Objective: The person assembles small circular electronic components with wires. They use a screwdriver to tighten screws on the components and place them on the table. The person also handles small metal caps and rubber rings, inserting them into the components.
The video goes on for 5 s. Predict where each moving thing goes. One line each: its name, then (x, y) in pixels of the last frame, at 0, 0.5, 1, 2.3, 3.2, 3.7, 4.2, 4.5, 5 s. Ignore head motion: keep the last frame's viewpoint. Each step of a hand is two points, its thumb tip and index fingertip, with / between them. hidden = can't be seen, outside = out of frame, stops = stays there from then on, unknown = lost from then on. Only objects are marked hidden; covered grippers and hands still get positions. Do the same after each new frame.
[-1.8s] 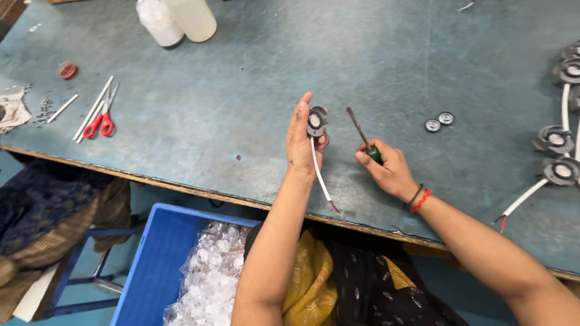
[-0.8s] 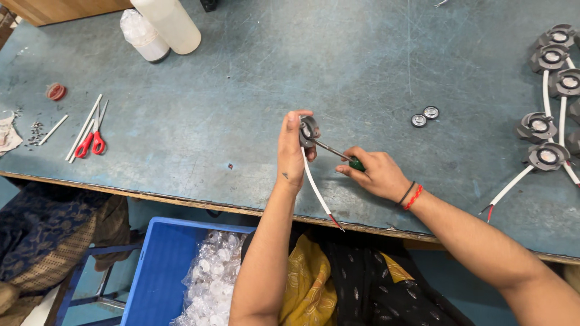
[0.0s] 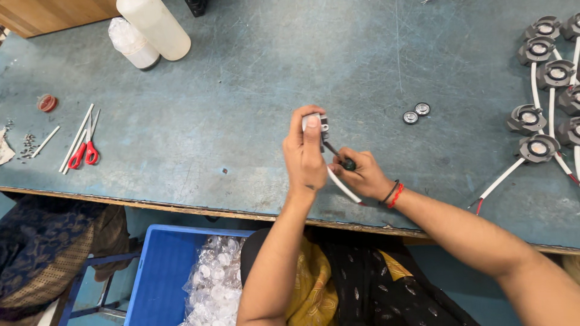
round gray housing with white wire: (316, 126) (334, 141) (321, 133) (314, 132) (282, 130) (293, 133) (310, 117) stops
green-handled screwdriver: (339, 156) (347, 169) (341, 167) (338, 162) (338, 157) (334, 160) (349, 149) stops
left hand: (313, 118)/(323, 112) (332, 131)/(335, 121) (331, 126)/(330, 121) (297, 121)/(317, 115) (254, 118)/(290, 111) (268, 121)/(294, 107) (294, 108)/(310, 96) (293, 111)/(309, 97) (293, 112)/(310, 99)
right hand: (330, 166)/(341, 165) (337, 174)/(334, 164) (330, 174)/(334, 171) (329, 177)/(340, 173) (330, 172)/(342, 172) (328, 175)/(340, 172) (343, 165)/(352, 168) stops

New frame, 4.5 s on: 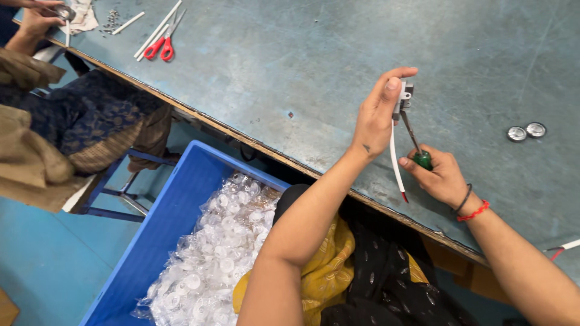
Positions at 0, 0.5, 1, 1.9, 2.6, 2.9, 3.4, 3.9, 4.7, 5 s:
round gray housing with white wire: (403, 97) (404, 99) (396, 102) (393, 107) (400, 102) (420, 132) (425, 168) (531, 199) (555, 194) (567, 185)
green-handled screwdriver: (417, 148) (418, 148) (411, 150) (405, 155) (434, 157) (457, 137) (447, 164) (554, 192) (498, 183) (560, 170)
left hand: (394, 81)/(413, 72) (394, 82)/(414, 75) (383, 83)/(406, 76) (384, 90)/(402, 89) (404, 101)/(411, 92) (432, 119)/(426, 113) (434, 160)/(438, 147) (439, 210)/(448, 178) (391, 187)/(401, 163) (387, 185)/(395, 162)
right hand: (403, 161)/(411, 167) (402, 161)/(412, 169) (398, 164)/(409, 170) (391, 167)/(402, 172) (411, 158)/(415, 167) (444, 144)/(430, 141) (410, 185)/(435, 162) (527, 213)/(563, 197) (483, 202)/(502, 197) (531, 183)/(561, 169)

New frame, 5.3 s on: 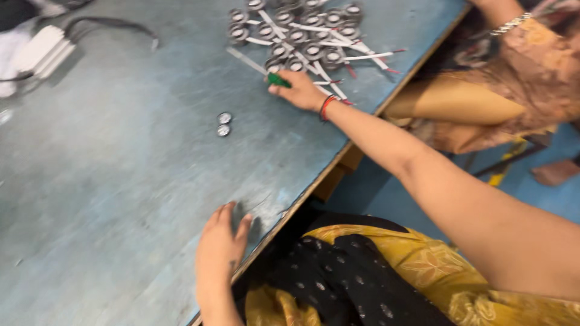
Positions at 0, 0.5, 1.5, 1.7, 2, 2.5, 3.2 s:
round gray housing with white wire: (275, 71) (271, 67) (263, 53) (263, 53) hidden hidden hidden
green-handled screwdriver: (263, 72) (272, 68) (275, 99) (277, 108) (279, 103) (280, 99) (310, 107)
round gray housing with white wire: hidden hidden hidden hidden outside outside (161, 225)
left hand: (248, 216)/(230, 202) (251, 214)/(234, 201) (246, 209)/(228, 197) (223, 209)/(204, 201) (203, 221)/(187, 216) (152, 264)/(104, 290) (185, 212)/(156, 213)
right hand: (265, 88)/(263, 77) (273, 81)/(272, 73) (280, 111)/(281, 97) (284, 118)/(284, 107) (285, 113)/(285, 102) (290, 108)/(292, 101) (330, 173)/(337, 173)

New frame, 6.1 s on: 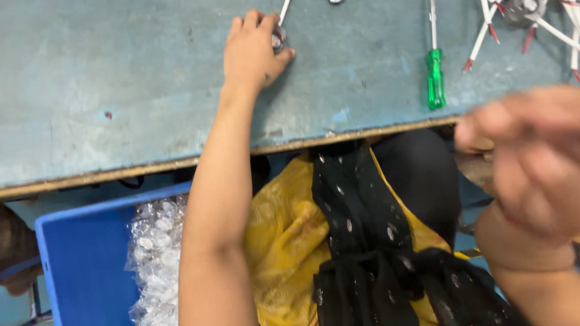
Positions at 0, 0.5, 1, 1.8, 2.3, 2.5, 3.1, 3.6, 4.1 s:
round gray housing with white wire: (275, 39) (277, 55) (282, 56) (293, 64) (309, 68) (314, 73) stops
small shiny round lens cap: outside outside outside (389, 59) (339, 15) (358, 25) (358, 28) (342, 41) (339, 41)
black ring: outside outside outside (388, 57) (338, 13) (356, 22) (356, 22) (348, 20) (337, 14)
left hand: (290, 55)/(275, 18) (289, 71)/(280, 29) (289, 74)/(286, 36) (291, 85)/(291, 48) (306, 86)/(310, 47) (304, 88)/(317, 52) (312, 103)/(319, 54) (313, 101)/(319, 53) (315, 100)/(319, 54)

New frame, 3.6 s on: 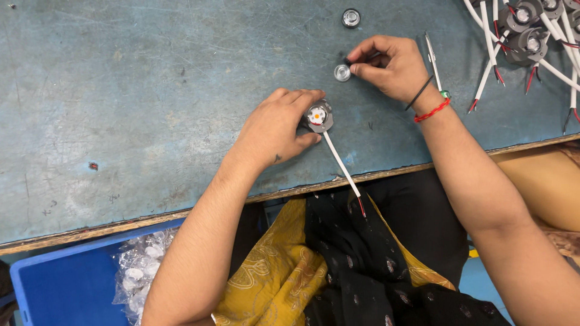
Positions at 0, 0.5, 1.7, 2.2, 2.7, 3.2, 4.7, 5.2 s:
small shiny round lens cap: (342, 72) (340, 75) (318, 113) stops
black ring: (351, 58) (342, 57) (342, 57) (342, 57) (343, 56) (339, 76) (320, 115) (320, 113)
right hand: (355, 68)/(353, 58) (341, 81)/(343, 65) (330, 104)/(321, 97) (337, 115)/(318, 108) (357, 68)/(349, 52) (352, 72)/(352, 67) (334, 123)/(325, 103) (329, 124)/(323, 102)

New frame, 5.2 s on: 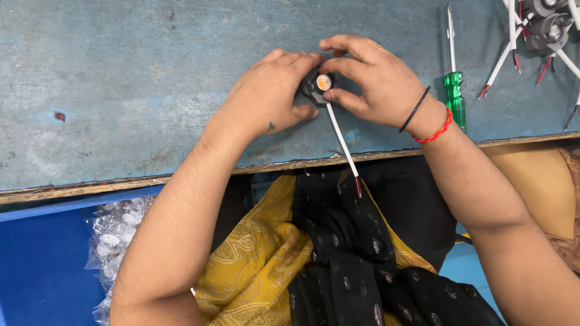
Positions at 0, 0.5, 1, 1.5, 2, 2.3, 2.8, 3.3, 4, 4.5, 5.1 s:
right hand: (331, 97)/(327, 71) (330, 94)/(321, 76) (332, 96)/(330, 85) (332, 95)/(333, 85) (334, 91)/(331, 77) (331, 96)/(327, 73) (331, 96)/(331, 75) (329, 96)/(336, 73) (332, 97)/(329, 76) stops

